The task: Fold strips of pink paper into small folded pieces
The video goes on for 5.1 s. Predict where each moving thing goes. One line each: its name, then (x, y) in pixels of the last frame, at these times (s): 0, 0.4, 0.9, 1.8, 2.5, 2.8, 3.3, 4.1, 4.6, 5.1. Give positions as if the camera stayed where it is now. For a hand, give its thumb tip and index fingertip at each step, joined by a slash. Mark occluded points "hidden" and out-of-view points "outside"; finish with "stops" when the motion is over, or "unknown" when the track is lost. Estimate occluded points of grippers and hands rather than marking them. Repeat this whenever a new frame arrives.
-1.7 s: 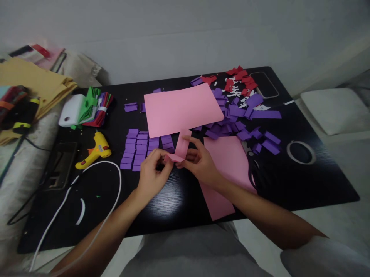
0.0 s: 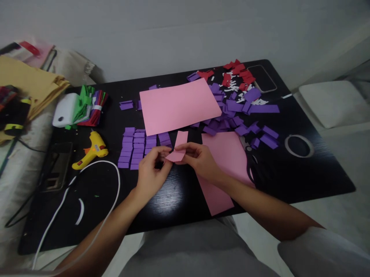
left hand: (170, 158)/(171, 151) (171, 158)/(169, 150) (173, 158)/(171, 151) (174, 156)/(171, 156) (170, 159)/(171, 160) (171, 159)/(172, 161) (176, 154)/(173, 159) (177, 159)/(172, 166) (178, 155)/(176, 164) (176, 155)/(175, 158)
right hand: (175, 157)/(175, 150) (174, 158)/(175, 149) (174, 161)/(176, 150) (174, 159)/(179, 148) (175, 161)/(177, 149) (175, 162)/(177, 149) (175, 156)/(177, 150) (182, 155)/(181, 155) stops

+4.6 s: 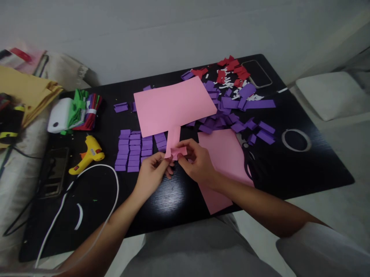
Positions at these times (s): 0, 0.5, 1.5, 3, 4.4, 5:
pink paper strip: (175, 151) (169, 149) (166, 149) (164, 147) (164, 146) (171, 148)
left hand: (174, 156)/(172, 164) (171, 155)/(171, 159) (170, 154)/(170, 158) (169, 153)/(163, 152) (169, 157)/(172, 154) (168, 162)/(165, 159)

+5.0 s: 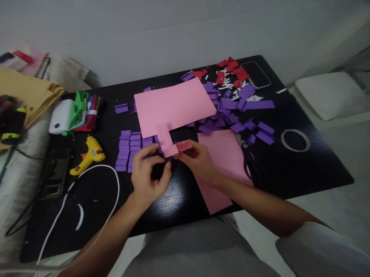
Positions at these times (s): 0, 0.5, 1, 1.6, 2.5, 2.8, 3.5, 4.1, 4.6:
left hand: (168, 162)/(165, 159) (167, 153)/(158, 144) (170, 153)/(158, 144) (168, 153)/(160, 146) (169, 153)/(162, 148) (170, 152)/(164, 147) (170, 154)/(158, 147) (172, 156)/(157, 148) (175, 158)/(161, 149)

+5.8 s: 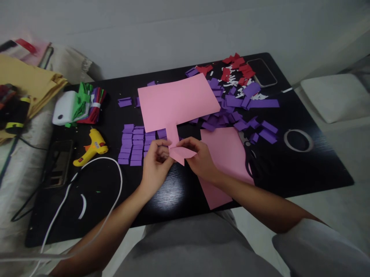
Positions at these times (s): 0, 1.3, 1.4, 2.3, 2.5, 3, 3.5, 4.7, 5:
left hand: (179, 154)/(170, 146) (159, 146)/(168, 149) (160, 145)/(169, 150) (168, 148)/(169, 146) (167, 154)/(169, 146) (172, 150)/(167, 145) stops
right hand: (176, 151)/(178, 148) (180, 143)/(178, 148) (177, 147)/(177, 147) (178, 151)/(177, 145) (184, 145)/(179, 144) (175, 151)/(180, 140) (175, 151)/(177, 148) (176, 147)/(177, 149) (174, 152)/(177, 150)

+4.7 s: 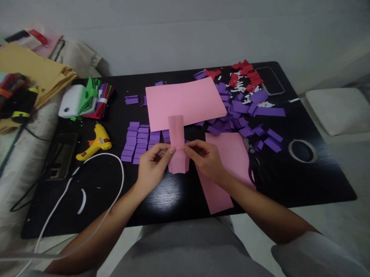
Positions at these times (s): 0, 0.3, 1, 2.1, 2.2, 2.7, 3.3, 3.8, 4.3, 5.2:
pink paper strip: (177, 147) (180, 149) (184, 149) (180, 146) (179, 147) (175, 148) (166, 142) (181, 149) (184, 149) (180, 144)
left hand: (174, 149)/(174, 150) (175, 151)/(176, 152) (179, 153)/(178, 153) (174, 149)/(173, 149) (176, 150)/(175, 150) (174, 149)/(175, 151) (165, 142)/(165, 147) (179, 150)/(176, 151) (174, 149)/(173, 152) (166, 144)/(158, 141)
right hand: (181, 149)/(182, 150) (180, 153)/(182, 152) (179, 153)/(180, 153) (180, 150)/(182, 152) (179, 151)/(181, 152) (178, 154)/(181, 152) (182, 147)/(185, 151) (178, 154)/(181, 152) (182, 149)/(183, 150) (200, 134)/(189, 133)

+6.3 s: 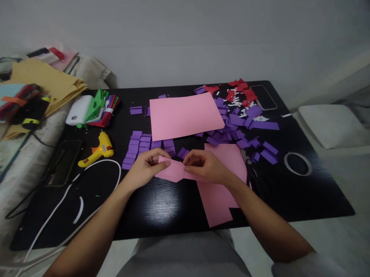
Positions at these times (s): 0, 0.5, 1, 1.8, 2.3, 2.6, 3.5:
pink paper strip: (183, 171) (180, 176) (179, 176) (179, 177) (177, 166) (176, 171) (175, 172)
left hand: (171, 162)/(170, 161) (164, 159)/(168, 162) (174, 166)/(171, 160) (166, 153)/(162, 148) (179, 163)/(174, 162) (180, 168)/(178, 163) (173, 168)/(175, 168)
right hand: (183, 170)/(184, 166) (180, 172)/(182, 170) (176, 173)/(176, 174) (176, 172)/(177, 174) (178, 165)/(185, 157) (179, 168)/(179, 158) (183, 163)/(181, 163)

